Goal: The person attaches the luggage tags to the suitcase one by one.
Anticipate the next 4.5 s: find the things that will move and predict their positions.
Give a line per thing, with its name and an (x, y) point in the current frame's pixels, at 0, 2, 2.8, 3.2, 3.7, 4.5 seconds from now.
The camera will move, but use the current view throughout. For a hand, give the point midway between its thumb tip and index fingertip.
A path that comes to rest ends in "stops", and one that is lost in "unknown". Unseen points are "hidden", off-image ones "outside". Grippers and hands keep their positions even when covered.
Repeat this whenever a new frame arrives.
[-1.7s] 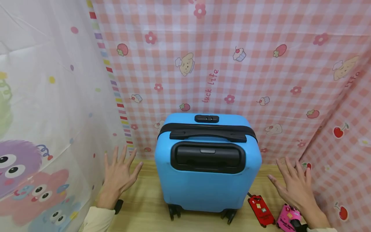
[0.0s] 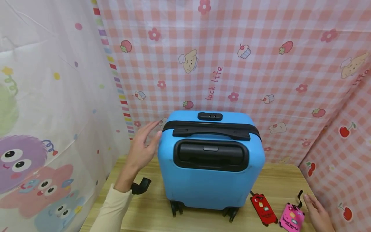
left hand: (161, 127) (181, 127) unknown
right hand: (301, 192) (286, 204) unknown

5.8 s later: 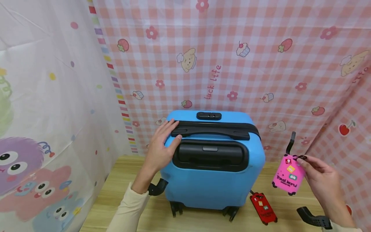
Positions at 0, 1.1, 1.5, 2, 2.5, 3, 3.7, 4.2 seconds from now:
pink luggage tag: (289, 174) (273, 153) (256, 152) (241, 160) (235, 169) (231, 178) (226, 181) (220, 173)
right hand: (293, 155) (278, 133) (260, 132) (242, 137) (230, 143) (224, 150) (219, 153) (215, 146)

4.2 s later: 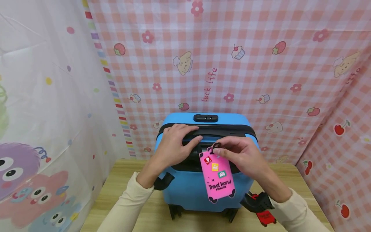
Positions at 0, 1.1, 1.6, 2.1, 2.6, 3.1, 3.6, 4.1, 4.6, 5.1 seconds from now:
pink luggage tag: (217, 175) (211, 162) (212, 161) (209, 165) (208, 165) (207, 165) (206, 164) (203, 162) (198, 161) (195, 162)
left hand: (199, 133) (197, 133) (198, 134) (198, 134) (198, 130) (196, 126) (193, 123) (193, 118) stops
right hand: (212, 148) (206, 138) (204, 137) (204, 139) (204, 140) (204, 140) (204, 140) (203, 141) (195, 140) (191, 140)

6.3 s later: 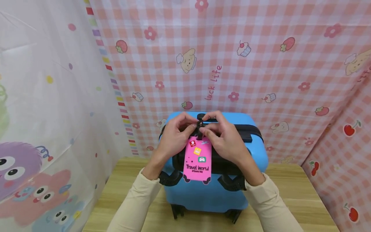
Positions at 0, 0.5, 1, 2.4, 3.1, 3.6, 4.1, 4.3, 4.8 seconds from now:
left hand: (196, 123) (197, 126) (197, 126) (199, 128) (200, 129) (200, 130) stops

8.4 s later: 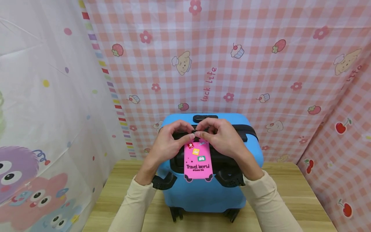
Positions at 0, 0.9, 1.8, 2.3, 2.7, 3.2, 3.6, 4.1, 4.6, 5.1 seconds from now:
left hand: (193, 132) (193, 131) (192, 131) (193, 130) (187, 132) (183, 135) stops
right hand: (194, 132) (194, 133) (194, 132) (195, 132) (195, 131) (199, 130) (207, 127) (230, 125) (248, 130) (257, 138)

